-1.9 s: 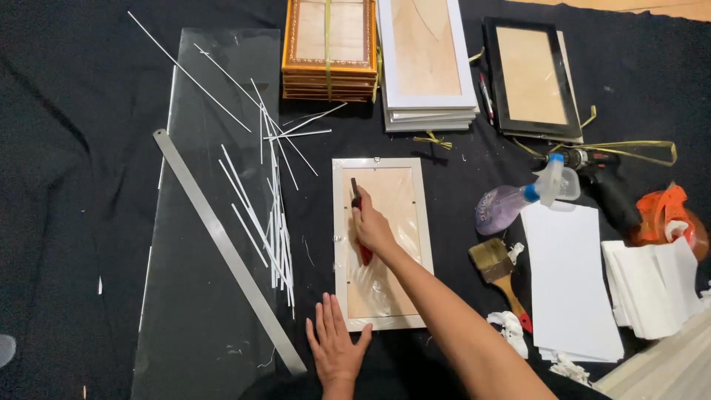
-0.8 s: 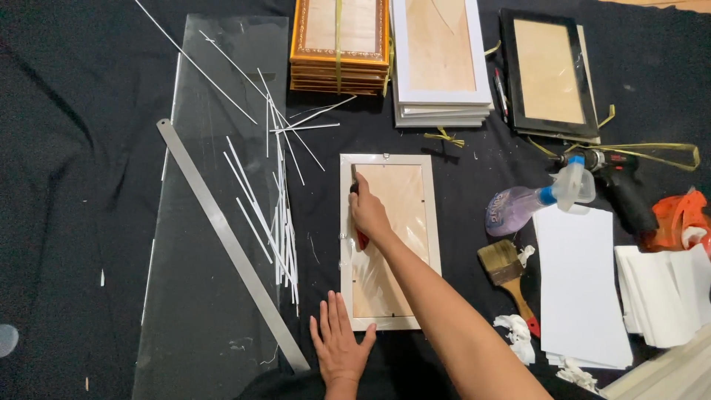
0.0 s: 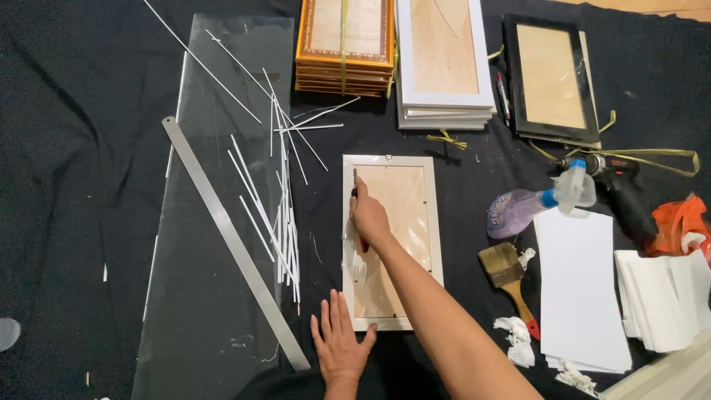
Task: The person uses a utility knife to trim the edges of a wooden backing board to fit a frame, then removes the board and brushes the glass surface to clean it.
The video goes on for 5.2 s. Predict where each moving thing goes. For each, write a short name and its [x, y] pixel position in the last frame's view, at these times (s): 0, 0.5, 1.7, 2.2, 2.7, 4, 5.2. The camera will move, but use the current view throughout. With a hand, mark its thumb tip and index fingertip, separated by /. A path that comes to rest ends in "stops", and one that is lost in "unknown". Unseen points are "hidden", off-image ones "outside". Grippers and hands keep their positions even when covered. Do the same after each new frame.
red utility knife: [359, 209] [365, 206] [364, 231] [370, 223] [365, 240] [364, 258] [372, 293]
right hand: [354, 195]/[358, 178] [361, 192]/[365, 176] [357, 220]/[361, 201] [363, 210]/[368, 190] [360, 229]/[363, 209] [360, 248]/[362, 225] [367, 281]/[369, 257]

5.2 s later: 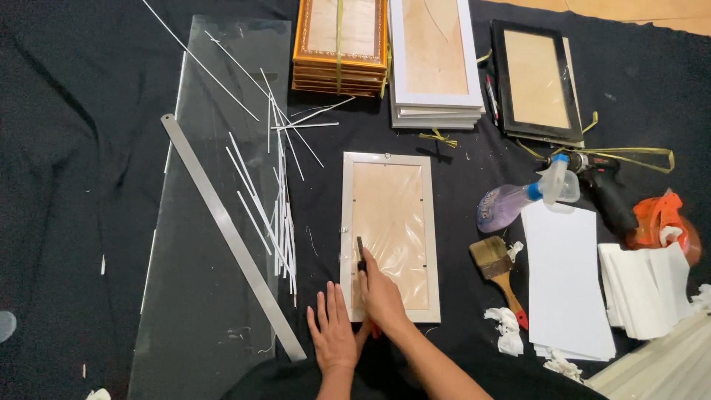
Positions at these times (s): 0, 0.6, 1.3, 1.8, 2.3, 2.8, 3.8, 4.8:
red utility knife: [367, 283] [360, 281] [358, 310] [362, 309] [381, 297] [376, 314] [369, 313] [368, 313]
left hand: [372, 317]/[336, 286] [372, 317]/[336, 287] [345, 311]/[337, 286] [348, 312]/[339, 286] [370, 313]/[340, 286] [354, 268]/[343, 265] [366, 259]/[347, 261] [366, 259]/[348, 260]
right hand: [362, 271]/[364, 249] [355, 270]/[358, 246] [352, 297]/[357, 273] [358, 298]/[361, 274] [378, 290]/[385, 266] [370, 305]/[376, 278] [367, 311]/[369, 281] [364, 309]/[368, 282]

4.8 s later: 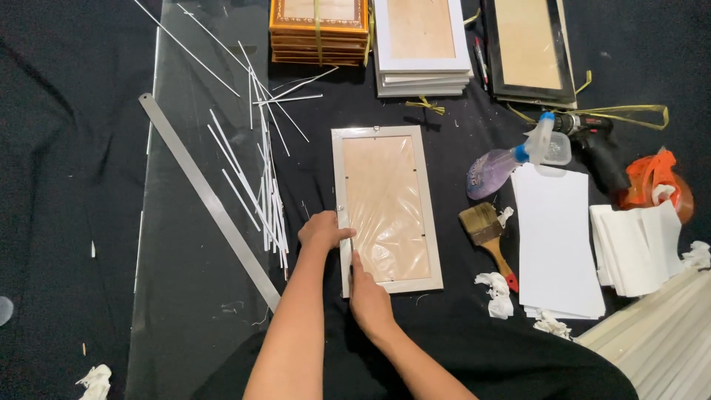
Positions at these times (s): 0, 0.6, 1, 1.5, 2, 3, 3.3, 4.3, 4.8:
red utility knife: [357, 282] [360, 299] [366, 304] [359, 297] [363, 313] [448, 257] [437, 254] [439, 252] [432, 240]
left hand: [354, 230]/[336, 232] [354, 230]/[336, 232] [355, 230]/[336, 232] [355, 231]/[336, 232] [355, 230]/[337, 232] [360, 247]/[336, 234] [356, 252]/[336, 233] [360, 235]/[337, 233] [371, 282]/[365, 257]
right hand: [352, 278]/[356, 252] [358, 297]/[360, 270] [364, 308]/[366, 277] [361, 297]/[358, 267] [369, 320]/[362, 286] [433, 258]/[449, 250] [415, 261]/[439, 253] [430, 257]/[437, 254] [410, 252]/[434, 232]

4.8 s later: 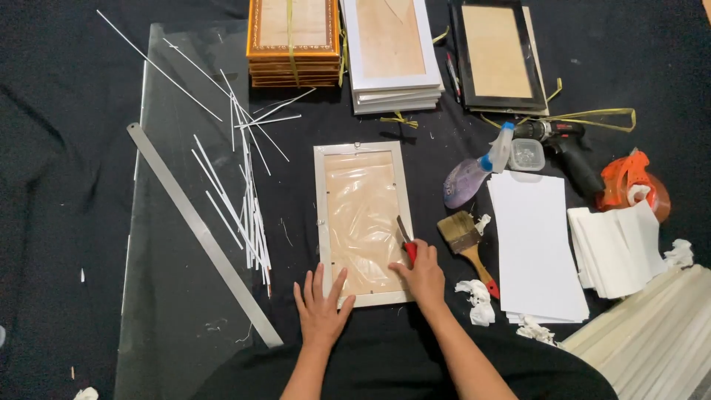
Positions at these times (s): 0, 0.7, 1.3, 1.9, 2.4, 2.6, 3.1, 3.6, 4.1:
red utility knife: [411, 251] [383, 255] [433, 87] [373, 171] [387, 133] [399, 206] [402, 246] [400, 228] [368, 177]
clear plastic film: [364, 222] [362, 216] [378, 109] [377, 91] stops
left hand: [351, 295]/[344, 270] [352, 293]/[326, 265] [352, 297]/[327, 266] [352, 294]/[327, 264] [352, 295]/[328, 264] [351, 295]/[327, 264] [351, 295]/[328, 264] [351, 294]/[327, 264] [358, 297]/[338, 264]
right hand: [389, 264]/[413, 244] [378, 257]/[381, 260] [414, 87]/[422, 83] [375, 177]/[371, 176] [370, 129]/[380, 127] [401, 171]/[391, 185] [398, 224]/[395, 239] [396, 218]/[404, 213] [367, 181]/[368, 167]

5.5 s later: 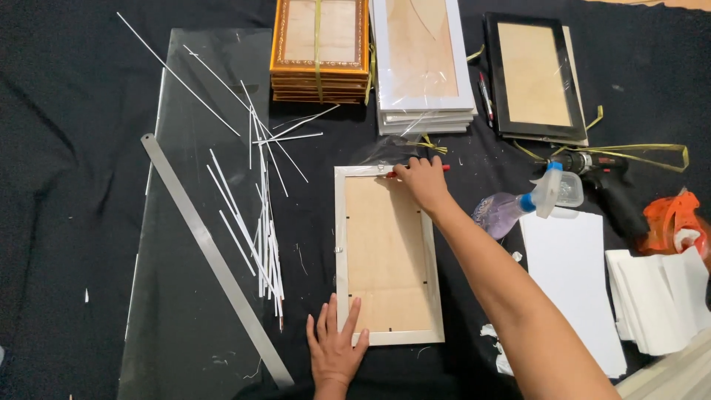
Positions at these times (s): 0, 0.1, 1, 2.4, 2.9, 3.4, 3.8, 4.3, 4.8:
red utility knife: [413, 171] [414, 171] [407, 156] [393, 190] [418, 239] [412, 238] [412, 242] [417, 242] [424, 244]
right hand: [417, 188]/[402, 172] [410, 175]/[400, 171] [400, 157]/[397, 165] [397, 206]/[401, 195] [418, 245]/[425, 226] [404, 242]/[421, 224] [412, 236]/[421, 221] [416, 237]/[420, 224] [428, 236]/[426, 227]

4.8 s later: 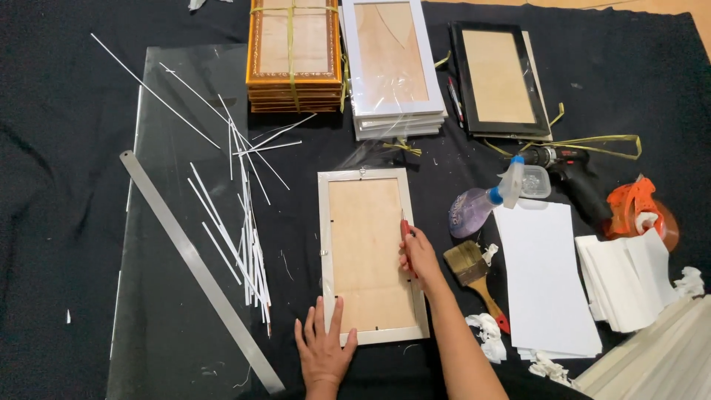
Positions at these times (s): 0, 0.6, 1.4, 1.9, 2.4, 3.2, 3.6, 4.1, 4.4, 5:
red utility knife: [405, 242] [418, 251] [404, 306] [401, 307] [400, 309] [427, 318] [441, 313] [410, 312] [405, 309] [405, 308]
right hand: [408, 234]/[406, 227] [415, 240]/[406, 232] [397, 313]/[411, 293] [401, 308]/[410, 293] [400, 306]/[409, 292] [425, 305]/[414, 295] [439, 299]/[430, 312] [405, 321]/[402, 303] [401, 316]/[404, 307] [400, 309]/[410, 306]

